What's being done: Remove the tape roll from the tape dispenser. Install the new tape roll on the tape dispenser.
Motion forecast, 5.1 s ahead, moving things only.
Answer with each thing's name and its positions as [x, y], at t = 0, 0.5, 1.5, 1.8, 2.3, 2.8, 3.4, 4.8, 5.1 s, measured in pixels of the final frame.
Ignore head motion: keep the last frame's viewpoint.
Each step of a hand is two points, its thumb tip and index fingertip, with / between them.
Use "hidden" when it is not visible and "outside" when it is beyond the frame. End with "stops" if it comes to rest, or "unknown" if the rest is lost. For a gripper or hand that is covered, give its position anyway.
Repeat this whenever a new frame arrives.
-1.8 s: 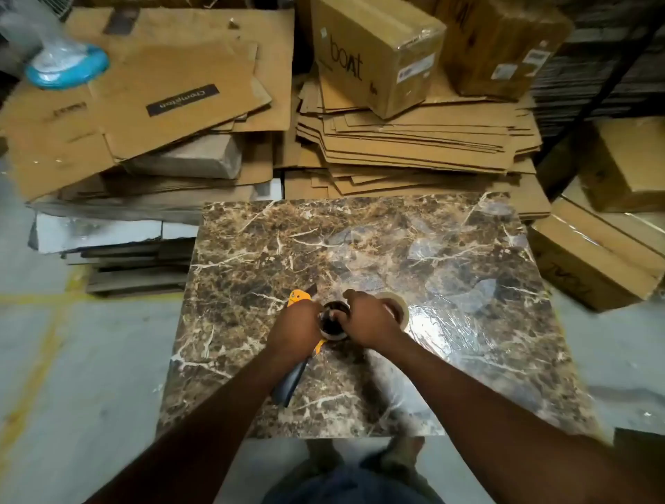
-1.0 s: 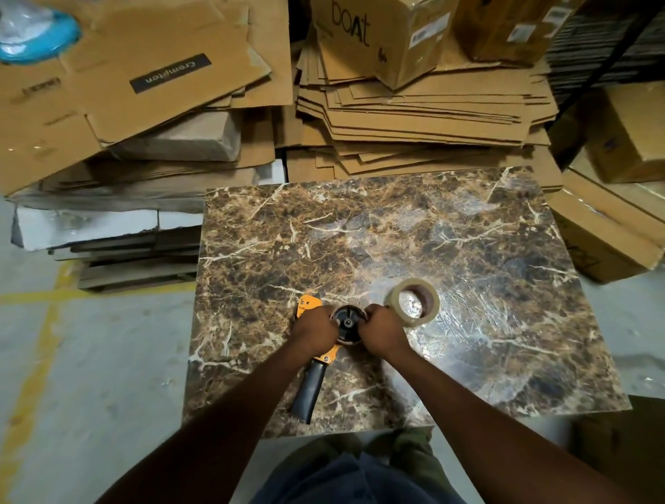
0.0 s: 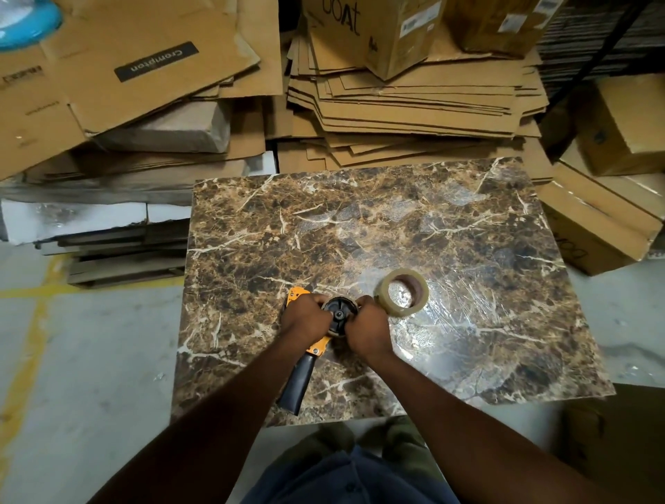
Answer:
empty cardboard tape core: [339, 316] [338, 317] [339, 320] [344, 321] [344, 320] [347, 325] [355, 254] [371, 248] [371, 248]
full roll of clear packing tape: [402, 292] [402, 292] [402, 292] [402, 292] [402, 292] [402, 292] [402, 292] [403, 290] [368, 297]
left hand: [329, 313]/[327, 297] [327, 320]/[327, 321] [329, 320]/[329, 307] [330, 318]/[328, 303] [326, 320]/[327, 322] [337, 315]/[330, 309] [345, 249]/[336, 246] [339, 280]/[345, 279] [356, 278]/[350, 274]
right hand: [354, 317]/[356, 311] [354, 312]/[355, 323] [354, 328]/[355, 331] [351, 327]/[356, 322] [347, 324]/[361, 318] [346, 314]/[362, 321] [364, 249]/[376, 258] [412, 287]/[417, 293] [380, 291]/[378, 287]

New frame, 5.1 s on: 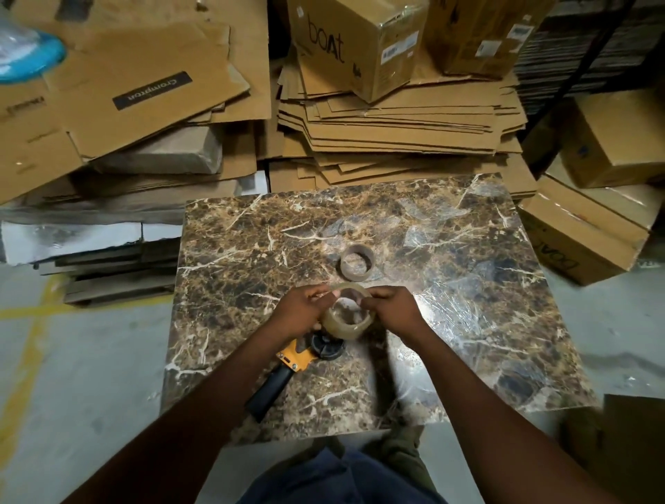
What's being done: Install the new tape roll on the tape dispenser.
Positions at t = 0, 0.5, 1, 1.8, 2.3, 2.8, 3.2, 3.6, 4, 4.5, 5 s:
full roll of clear packing tape: [347, 311] [314, 338] [321, 347] [315, 358] [314, 359] [319, 355] [316, 353] [316, 359] [308, 365] [310, 363] [313, 360]
left hand: [337, 293]/[332, 288] [298, 313]/[304, 313] [308, 328]/[314, 319] [303, 339]/[315, 319] [306, 352]/[318, 324] [309, 338]/[313, 319] [302, 336]/[314, 318] [293, 332]/[306, 326] [276, 356]/[288, 348] [293, 364]/[288, 349] [309, 359]/[306, 347]
right hand: [360, 305]/[359, 301] [337, 320]/[337, 321] [345, 326]/[343, 332] [342, 330]/[353, 347] [338, 338]/[340, 344] [346, 332]/[344, 345] [342, 339]/[356, 360] [339, 348]/[358, 365] [336, 346]/[343, 323] [335, 350]/[356, 356] [336, 342]/[350, 345]

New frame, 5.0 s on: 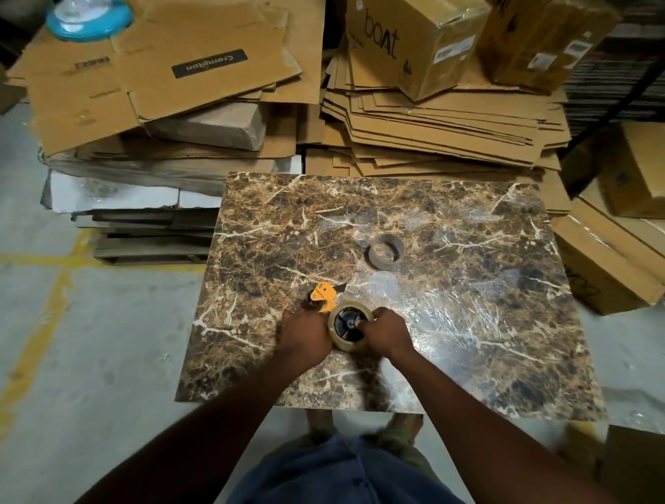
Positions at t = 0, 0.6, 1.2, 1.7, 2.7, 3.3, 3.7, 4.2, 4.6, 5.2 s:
orange and black tape dispenser: [320, 328] [322, 334] [311, 330] [311, 332] [335, 336] [327, 340] [328, 338] [331, 338] [335, 336] [338, 333]
full roll of clear packing tape: [350, 324] [350, 326] [344, 322] [341, 334] [372, 336] [365, 341] [361, 341] [361, 342] [367, 337] [373, 333]
left hand: [331, 333]/[329, 322] [322, 329]/[330, 327] [305, 321]/[312, 323] [303, 317]/[310, 325] [314, 314]/[321, 312] [313, 306]/[314, 303] [321, 332]/[302, 336] [333, 363]/[324, 357] [337, 361]/[326, 353] [342, 361]/[324, 335]
right hand: [358, 322]/[371, 327] [360, 325]/[372, 329] [362, 330]/[370, 329] [322, 303]/[316, 291] [353, 310]/[339, 290] [318, 312]/[325, 311] [317, 300]/[327, 301] [323, 303]/[326, 303] [327, 294]/[330, 295] [345, 288]/[347, 291]

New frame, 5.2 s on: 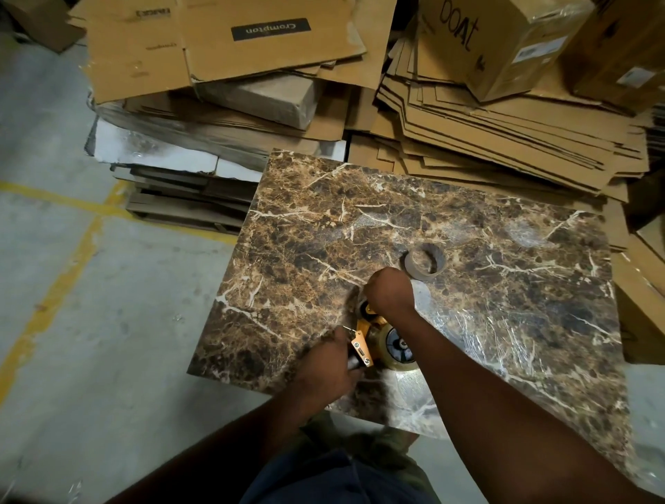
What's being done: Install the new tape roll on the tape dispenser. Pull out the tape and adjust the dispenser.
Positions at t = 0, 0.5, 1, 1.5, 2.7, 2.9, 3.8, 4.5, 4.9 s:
orange and black tape dispenser: [362, 339] [361, 341] [363, 340] [362, 337] [365, 337] [367, 336] [384, 302] [371, 264] [359, 274]
full roll of clear packing tape: [399, 346] [400, 349] [402, 349] [402, 347] [404, 345] [405, 345] [427, 301] [411, 237] [368, 267]
left hand: [362, 369]/[346, 338] [360, 373]/[342, 332] [360, 374]/[348, 317] [360, 372]/[338, 316] [361, 372]/[357, 312] [365, 365]/[355, 311] [378, 335]/[372, 300] [342, 213]/[356, 228] [337, 231]/[346, 241]
right hand: [376, 292]/[379, 298] [384, 283]/[394, 292] [397, 291]/[402, 297] [397, 288]/[404, 297] [395, 294]/[402, 299] [393, 289]/[403, 300] [375, 319]/[360, 321] [370, 284]/[379, 264] [379, 296]/[387, 283]

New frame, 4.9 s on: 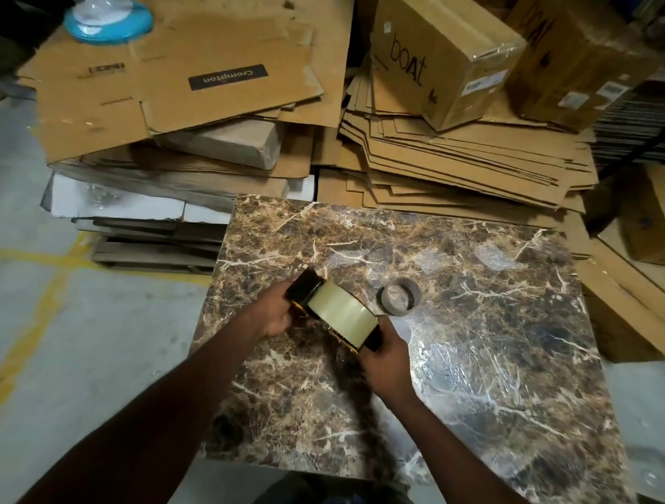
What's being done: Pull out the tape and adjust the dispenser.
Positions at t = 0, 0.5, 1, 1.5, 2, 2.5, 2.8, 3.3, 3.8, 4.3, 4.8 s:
orange and black tape dispenser: [335, 322] [330, 321] [332, 319] [332, 331] [335, 334] [337, 341] [351, 359] [392, 406] [408, 424] [411, 429] [441, 452]
full roll of clear packing tape: [343, 314] [339, 311] [342, 303] [326, 316] [326, 314] [331, 320] [341, 337] [378, 384] [393, 402] [394, 406] [428, 426]
left hand: [308, 278]/[319, 286] [292, 281]/[312, 288] [300, 294]/[309, 295] [287, 302]/[297, 299] [291, 310]/[296, 287] [279, 335]/[294, 305] [283, 350]/[298, 331] [306, 387]/[313, 367] [366, 365]/[363, 369] [366, 347]/[360, 366] [369, 352]/[353, 361]
right hand: [357, 345]/[363, 332] [352, 348]/[357, 332] [352, 349]/[360, 334] [347, 361]/[357, 349] [340, 359]/[345, 363] [345, 368]/[351, 373] [363, 390]/[366, 394] [410, 447]/[411, 446] [431, 467]/[430, 460] [443, 468]/[441, 450] [482, 484]/[487, 491]

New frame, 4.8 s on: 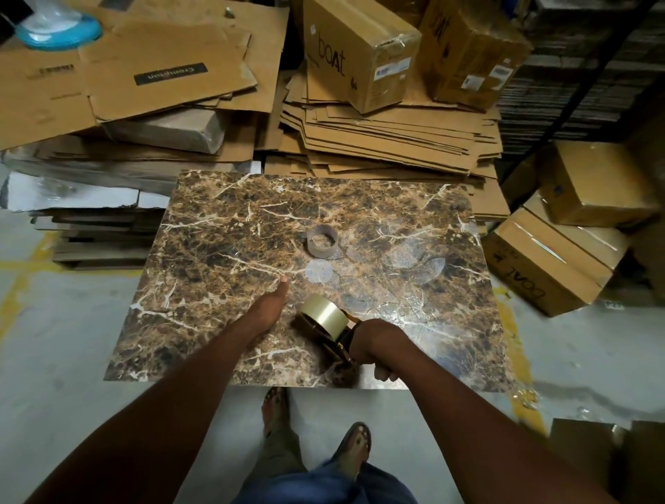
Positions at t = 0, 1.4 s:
orange and black tape dispenser: [335, 335] [284, 281]
full roll of clear packing tape: [324, 316] [295, 253]
left hand: [283, 273]/[283, 297] [257, 272]/[257, 269]
right hand: [365, 352]/[371, 360] [287, 298]/[307, 304]

